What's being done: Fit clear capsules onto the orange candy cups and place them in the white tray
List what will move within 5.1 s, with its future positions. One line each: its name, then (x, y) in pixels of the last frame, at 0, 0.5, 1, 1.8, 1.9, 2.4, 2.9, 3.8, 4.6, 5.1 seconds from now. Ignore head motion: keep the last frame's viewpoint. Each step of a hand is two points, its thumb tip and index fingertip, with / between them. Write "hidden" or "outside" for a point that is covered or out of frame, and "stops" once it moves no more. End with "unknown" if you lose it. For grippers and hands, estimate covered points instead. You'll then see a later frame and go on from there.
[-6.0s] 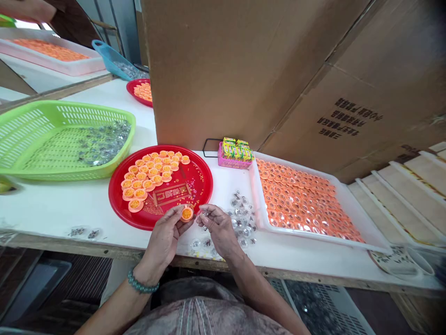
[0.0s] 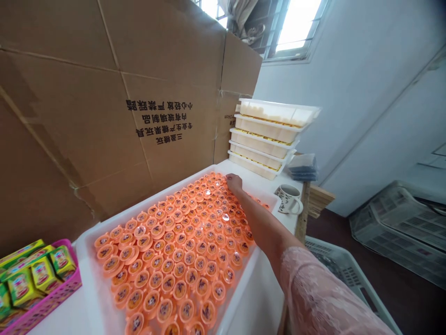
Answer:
right hand: (229, 180)/(226, 176) (228, 187)/(221, 178) (187, 231)/(171, 225) unknown

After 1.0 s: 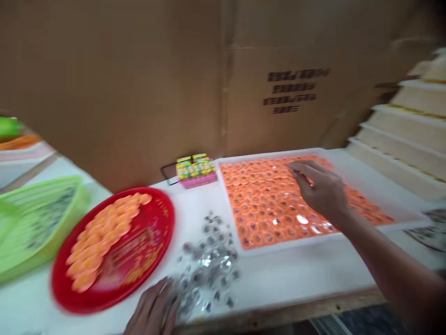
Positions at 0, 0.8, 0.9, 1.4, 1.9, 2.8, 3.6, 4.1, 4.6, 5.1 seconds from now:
orange candy cup: (84, 281) (84, 281) (90, 282) (108, 276) (102, 285) (110, 266) (121, 269) (118, 281) (112, 290) (108, 276)
right hand: (293, 175)/(283, 166) (191, 305)/(181, 294) (192, 304)/(183, 293) (188, 302)/(179, 290) (103, 291)/(83, 293) (155, 259)/(151, 252) (173, 259)/(171, 246) (120, 297)/(124, 264) (114, 306)/(106, 282) (130, 277)/(133, 259)

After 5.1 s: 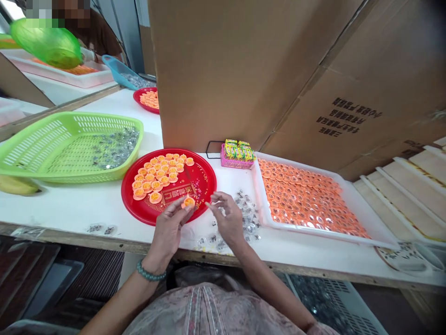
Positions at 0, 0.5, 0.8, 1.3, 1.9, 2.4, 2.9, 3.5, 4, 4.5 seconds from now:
orange candy cup: (188, 202) (173, 205) (176, 207) (177, 207) (177, 206) (181, 206) (190, 212) stops
clear capsule lid: hidden hidden hidden (186, 242) (181, 235) (199, 220) (200, 215) (197, 215) (205, 211) (210, 211)
left hand: (190, 206)/(186, 199) (173, 204)/(169, 200) (175, 206)/(171, 202) (176, 206)/(174, 203) (175, 205)/(172, 202) (179, 205)/(178, 202) (190, 212)/(189, 208) (189, 213)/(187, 208) (187, 210)/(186, 206) (186, 208)/(185, 203)
right hand: (211, 206)/(214, 196) (194, 243)/(194, 245) (191, 243)/(195, 245) (203, 232)/(195, 232) (186, 245)/(184, 246) (199, 221)/(201, 216) (202, 218)/(203, 214) (200, 215)/(202, 208) (205, 216)/(204, 208) (212, 213)/(211, 204)

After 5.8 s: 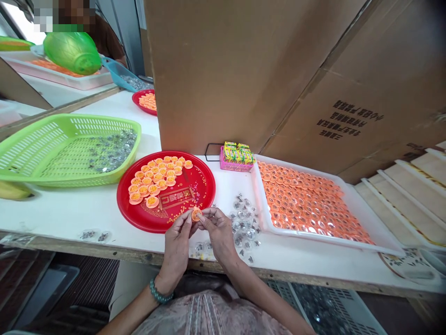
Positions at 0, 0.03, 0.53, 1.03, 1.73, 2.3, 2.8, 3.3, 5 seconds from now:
orange candy cup: (197, 214) (197, 214) (195, 214) (195, 216) (192, 220) (210, 230) (273, 181) hidden hidden
clear capsule lid: (198, 213) (198, 213) (195, 213) (196, 215) (193, 220) (211, 228) hidden hidden hidden
orange candy cup: (171, 181) (171, 181) (171, 181) (171, 181) (171, 181) (171, 181) (171, 181) (171, 181) (177, 196)
left hand: (193, 217)/(194, 210) (193, 217)/(194, 210) (197, 218)/(193, 212) (201, 218)/(195, 208) (200, 221)/(196, 215) (219, 234)/(202, 209) unknown
right hand: (200, 214)/(202, 213) (200, 214)/(202, 213) (201, 216)/(201, 216) (202, 225)/(195, 212) (202, 230)/(195, 214) (208, 236)/(207, 230) (271, 178)/(274, 183) (269, 176)/(269, 178) (178, 200)/(175, 186)

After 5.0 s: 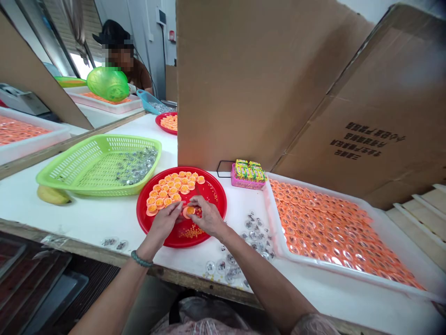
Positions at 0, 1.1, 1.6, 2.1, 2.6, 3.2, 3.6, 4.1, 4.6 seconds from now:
orange candy cup: (190, 211) (189, 214) (198, 219) (200, 223) (193, 222) (194, 224) (200, 224) (204, 226) (205, 227)
clear capsule lid: hidden hidden (225, 224) (222, 224) (209, 223) (198, 221) (200, 223) (205, 225) (206, 226)
right hand: (190, 215)/(189, 201) (218, 222)/(213, 219) (224, 224)/(223, 229) (223, 224)/(226, 228) (211, 224)/(211, 228) (203, 229)/(200, 222) (203, 230)/(202, 221) (206, 234)/(206, 221) (209, 233)/(206, 225)

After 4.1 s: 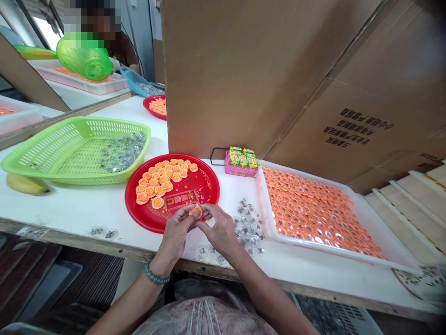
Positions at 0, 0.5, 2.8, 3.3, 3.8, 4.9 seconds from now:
orange candy cup: (197, 212) (198, 213) (275, 188) (273, 186) hidden hidden
orange candy cup: (158, 202) (158, 202) (158, 202) (158, 202) (158, 202) (178, 199)
left hand: (200, 211)/(198, 206) (200, 212)/(198, 207) (196, 226)/(196, 213) (196, 229)/(195, 217) (184, 224)/(183, 214) (149, 201)/(148, 197)
right hand: (199, 219)/(198, 207) (201, 218)/(198, 211) (275, 191)/(275, 186) (268, 188)/(274, 183) (248, 182)/(246, 172) (180, 202)/(175, 195)

